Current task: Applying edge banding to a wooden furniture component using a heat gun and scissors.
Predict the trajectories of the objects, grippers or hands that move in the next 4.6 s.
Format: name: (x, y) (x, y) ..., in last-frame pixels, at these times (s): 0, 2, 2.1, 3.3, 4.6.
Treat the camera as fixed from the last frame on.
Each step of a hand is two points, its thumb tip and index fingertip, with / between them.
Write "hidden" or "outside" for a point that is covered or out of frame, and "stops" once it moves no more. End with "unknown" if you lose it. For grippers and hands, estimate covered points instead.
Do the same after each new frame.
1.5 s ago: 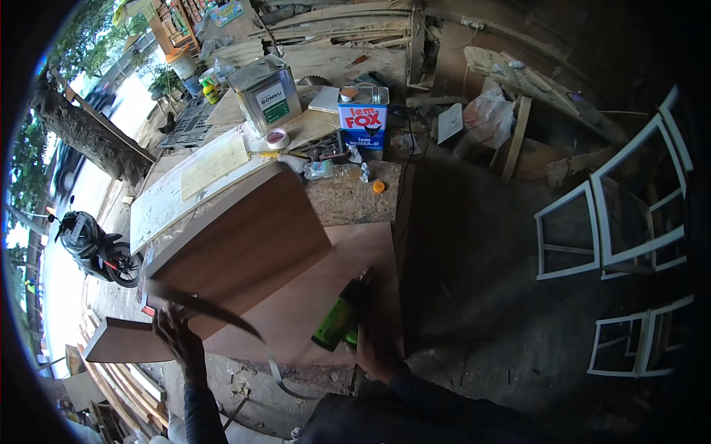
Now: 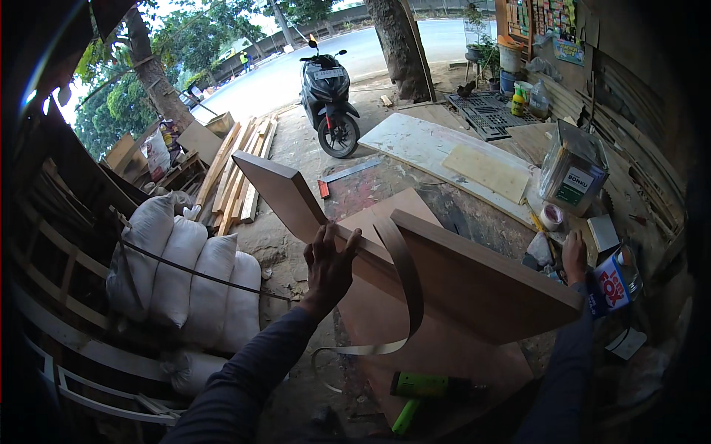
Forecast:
green heat gun: (424, 387) (424, 387) (424, 387) (283, 348) (293, 351)
black-handled scissors: hidden (382, 167) (393, 165) (384, 166) (346, 202)
notched wooden panel with edge banding: (405, 266) (355, 258) stops
left hand: (345, 256)/(358, 232) (378, 170)/(399, 181) (377, 175)/(402, 179) (386, 138)/(391, 135) (341, 200)/(348, 203)
right hand: (568, 238)/(570, 235) (346, 366)/(369, 380) (385, 414)/(402, 424) (234, 334)/(257, 337) (240, 356)/(243, 371)

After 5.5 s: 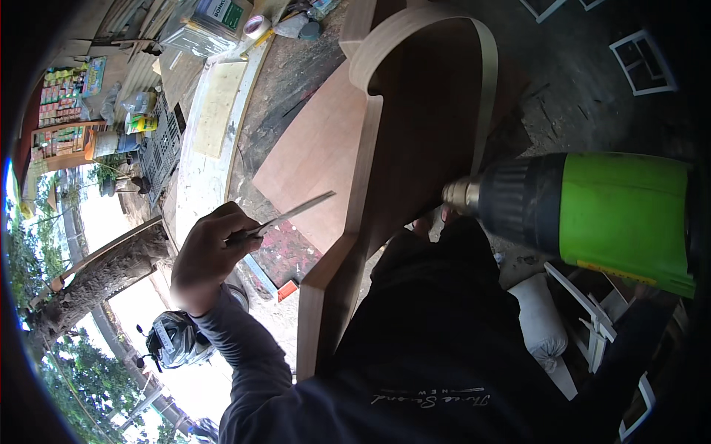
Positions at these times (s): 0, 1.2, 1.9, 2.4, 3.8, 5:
green heat gun: (600, 216) hidden (561, 247) (556, 237) (577, 261) (563, 274)
black-handled scissors: (264, 226) (298, 236) (339, 227) (333, 228) (335, 232) (328, 231)
left hand: (258, 244)/(252, 236) (290, 244)/(287, 235) (317, 223)/(316, 220) (315, 223)/(317, 220) (312, 214)/(314, 217) (307, 214)/(308, 219)
right hand: (637, 227)/(642, 205) (680, 264)/(648, 189) (592, 251)/(584, 214) (612, 220)/(610, 190) (619, 316)/(625, 297) (609, 305)/(614, 286)

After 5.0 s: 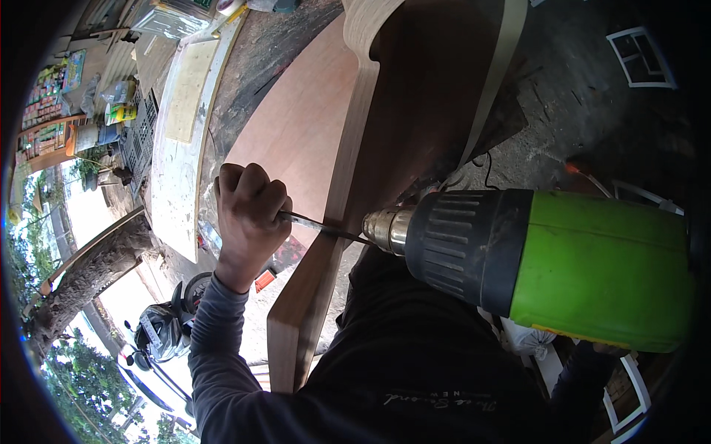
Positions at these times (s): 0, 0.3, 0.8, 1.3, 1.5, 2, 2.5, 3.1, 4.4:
green heat gun: (561, 264) (560, 268) (560, 256) (575, 266) (607, 277) (521, 160) (438, 131) (440, 130) (547, 204)
black-handled scissors: (295, 219) (301, 224) (302, 219) (294, 208) (226, 170) (289, 187) (297, 206) hidden (316, 184)
left hand: (272, 200)/(271, 206) (278, 204)/(275, 210) (270, 203)/(276, 201) (271, 186)/(276, 187) (242, 180)/(229, 154) (307, 211)/(291, 198) (305, 200)/(301, 197) (312, 202)/(302, 197) (327, 204)/(313, 192)
right hand: (609, 299)/(614, 279) (616, 292)/(621, 271) (639, 295)/(643, 271) (630, 311)/(634, 284) (617, 321)/(622, 286) (600, 323)/(553, 276) (538, 264)/(517, 243) (534, 274)/(506, 238) (593, 312)/(559, 258)

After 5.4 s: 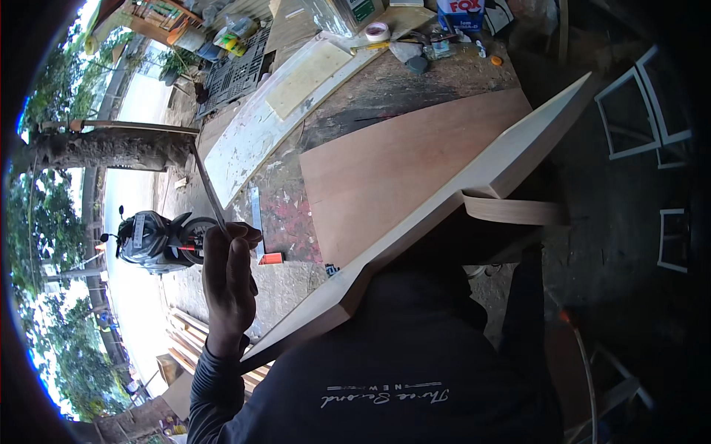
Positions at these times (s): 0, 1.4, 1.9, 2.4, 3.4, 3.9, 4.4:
black-handled scissors: (221, 220) (377, 239) (372, 237) (385, 230) (367, 243) (393, 233) (379, 228)
notched wooden panel with edge banding: (405, 235) (374, 243) (383, 244) (378, 242) (397, 238) (382, 218) (379, 231)
left hand: (238, 243)/(244, 233) (295, 266)/(264, 267) (299, 264)/(270, 262) (297, 263)/(274, 262) (301, 272)/(270, 273) (306, 260)/(279, 261) (304, 262)/(273, 264)
right hand: (522, 218)/(527, 208) (379, 249)/(389, 248) (376, 252)/(381, 242) (393, 247)/(392, 217) (369, 266)/(386, 258) (394, 264)/(408, 232) (386, 254)/(399, 222)

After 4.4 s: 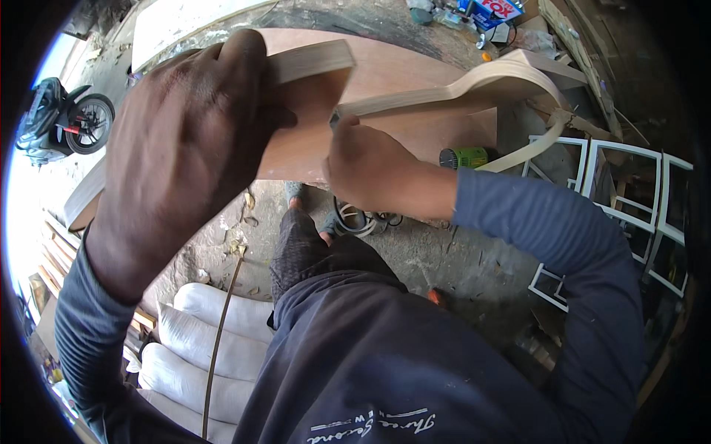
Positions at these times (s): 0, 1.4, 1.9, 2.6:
black-handled scissors: (337, 128) (336, 124) (321, 141) (325, 141)
notched wooden panel with edge banding: (383, 117) (395, 115) (400, 115) (399, 127)
left hand: (283, 108)/(243, 85) (240, 113)/(199, 86) (263, 147)/(225, 127) (250, 130)/(211, 111)
right hand: (336, 160)/(361, 130) (338, 157)/(352, 145) (335, 181)/(340, 163) (317, 169)/(322, 182)

